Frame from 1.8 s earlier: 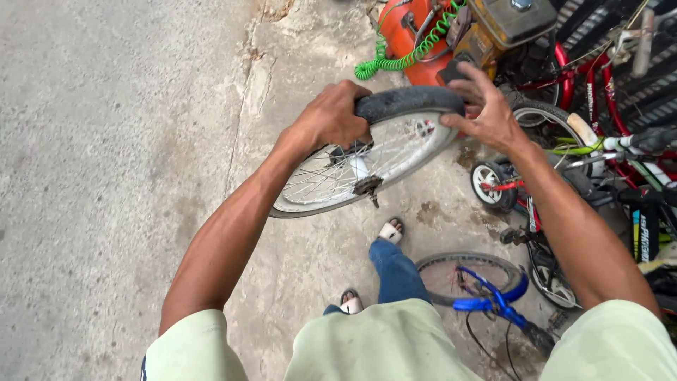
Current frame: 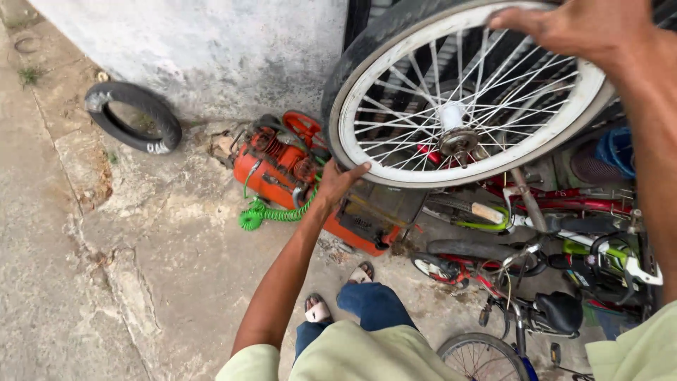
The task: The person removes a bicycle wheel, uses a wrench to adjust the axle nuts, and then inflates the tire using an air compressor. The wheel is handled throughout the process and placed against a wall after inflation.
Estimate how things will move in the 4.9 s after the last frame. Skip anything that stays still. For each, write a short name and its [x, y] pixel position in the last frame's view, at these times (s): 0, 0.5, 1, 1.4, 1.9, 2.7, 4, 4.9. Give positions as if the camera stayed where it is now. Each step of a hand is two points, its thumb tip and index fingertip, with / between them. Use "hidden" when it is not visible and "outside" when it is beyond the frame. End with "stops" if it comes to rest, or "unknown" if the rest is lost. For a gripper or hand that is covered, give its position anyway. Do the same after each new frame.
white-rimmed bicycle wheel: [465, 101] [430, 99] [421, 94] [421, 96] [418, 94] [427, 111] [417, 95] [417, 95]
metal air inflator nozzle: hidden hidden hidden hidden hidden outside hidden [273, 110]
left hand: [365, 165]/[356, 157] [371, 153]/[366, 156] [353, 123]/[340, 119] [350, 112]/[343, 106] [352, 73]/[349, 64] [324, 82]/[326, 82] [242, 126]/[243, 124] [254, 154]/[253, 153]
right hand: [494, 31]/outside [428, 41]/[453, 1] [401, 23]/outside [406, 19]/outside outside [493, 67]/[514, 67] [286, 138]/[293, 143] [298, 133]/[304, 140]

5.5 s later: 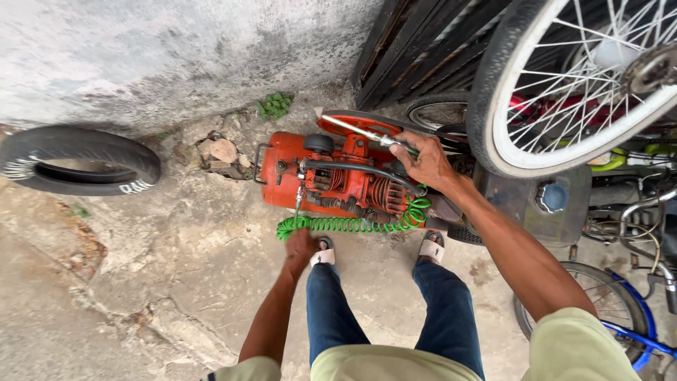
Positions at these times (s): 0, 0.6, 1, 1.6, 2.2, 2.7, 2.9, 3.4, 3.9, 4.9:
metal air inflator nozzle: [376, 137] [380, 131] [368, 134] [432, 131] outside [602, 202] [556, 226] outside outside outside
green coiled air hose: [349, 224] [351, 228] [351, 228] [353, 229] [448, 249] [405, 241] [395, 243] [471, 314] [538, 262] [516, 251]
left hand: [326, 234]/[314, 229] [430, 228]/[427, 195] [432, 231]/[424, 198] [424, 246]/[426, 221] [522, 184]/[517, 168] [533, 252]/[514, 240] [497, 276]/[475, 292] [656, 356]/[626, 322] [542, 168]/[529, 144] [539, 147]/[531, 142]
right hand: [392, 150]/[393, 147] [390, 139]/[392, 142] [382, 140]/[383, 136] [428, 153]/[425, 165] [613, 168]/[596, 159] [556, 208]/[536, 206] [518, 224]/[504, 226] outside/[665, 209] outside [660, 111]/[642, 98]

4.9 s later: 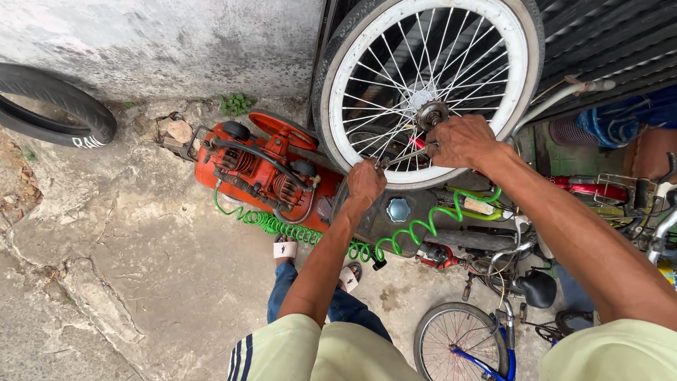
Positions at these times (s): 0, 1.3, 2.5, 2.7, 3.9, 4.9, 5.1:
metal air inflator nozzle: [415, 155] [386, 195] [374, 196] [375, 197] [375, 197] [372, 198] [379, 193]
green coiled air hose: [354, 249] [317, 246] [259, 238] [268, 232] [273, 232] [296, 248] [293, 232]
left hand: [380, 170]/[378, 166] [378, 176]/[374, 166] [379, 177]/[378, 166] [379, 178]/[379, 167] [378, 176]/[375, 174] [347, 127]/[301, 111] [337, 95]/[330, 94]
right hand: [432, 153]/[432, 144] [387, 206]/[376, 218] [370, 207]/[359, 222] [372, 208]/[361, 225] [369, 207]/[359, 225] [369, 207]/[359, 225] [376, 208]/[364, 220]

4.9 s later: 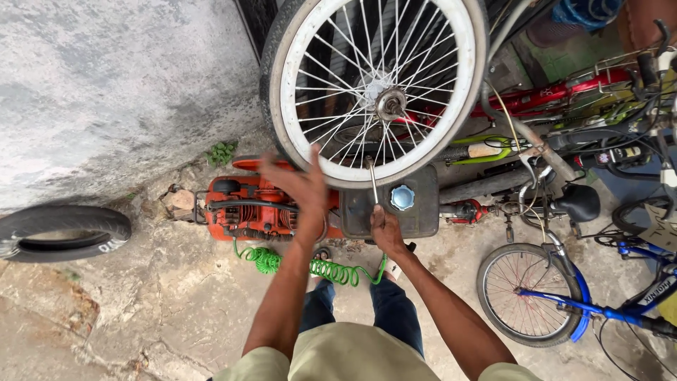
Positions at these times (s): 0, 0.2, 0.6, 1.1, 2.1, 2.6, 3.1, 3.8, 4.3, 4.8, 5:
metal air inflator nozzle: [374, 193] [379, 185] [380, 197] [385, 194] [382, 202] [381, 196] [379, 197] [382, 196] [390, 188] [342, 234] [342, 233]
green coiled air hose: [323, 270] [313, 257] [314, 270] [313, 256] [321, 261] [314, 265] [311, 271] [321, 267] [322, 261] [284, 265] [279, 268]
left hand: [316, 143]/[267, 148] [293, 118]/[289, 117] [258, 111]/[292, 101] [261, 117]/[290, 106] [297, 117]/[301, 108] [301, 116]/[300, 111] [301, 118]/[300, 112] [301, 116]/[298, 110] [298, 115]/[296, 108] [322, 182]/[330, 206] [324, 175]/[327, 206]
right hand: [374, 204]/[373, 223] [381, 201]/[376, 217] [384, 212]/[377, 229] [389, 208]/[381, 224] [390, 211]/[384, 227] [388, 204]/[381, 224] [384, 206]/[378, 229] [389, 202]/[387, 228] [394, 200]/[386, 220] [339, 241]/[339, 231] [335, 239]/[340, 250]

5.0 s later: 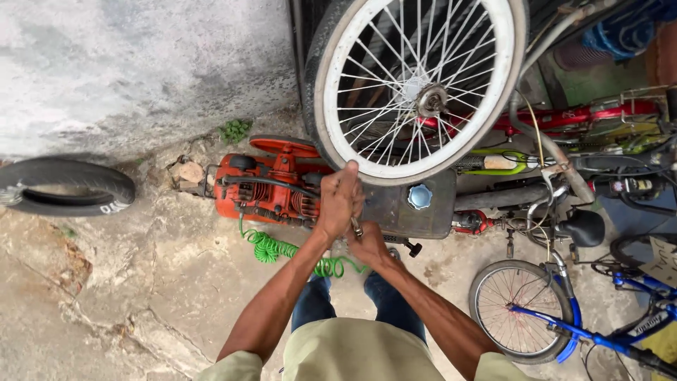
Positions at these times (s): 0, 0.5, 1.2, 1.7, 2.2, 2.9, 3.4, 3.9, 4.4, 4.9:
metal air inflator nozzle: [355, 223] [365, 215] [369, 214] [374, 213] [387, 204] [388, 210] [388, 214] [357, 202] [301, 166] [282, 167]
green coiled air hose: [286, 250] [293, 243] [296, 243] [294, 259] [312, 244] [336, 259] [339, 254] [314, 243] [300, 235] [292, 234]
left hand: [351, 162]/[349, 194] [353, 146]/[360, 175] [352, 146]/[362, 175] [356, 141]/[366, 168] [378, 177]/[376, 171] [302, 92]/[317, 95] [310, 94]/[326, 92] [294, 131]/[310, 128] [290, 200]/[297, 206] [295, 223]/[295, 226]
right hand: [344, 229]/[348, 240] [361, 227]/[365, 219] [371, 232]/[372, 226] [396, 218]/[372, 225] [386, 226]/[379, 222] [368, 245]/[364, 242] [384, 234]/[385, 224] [361, 227]/[355, 216] [311, 174]/[305, 159] [291, 170]/[281, 159]

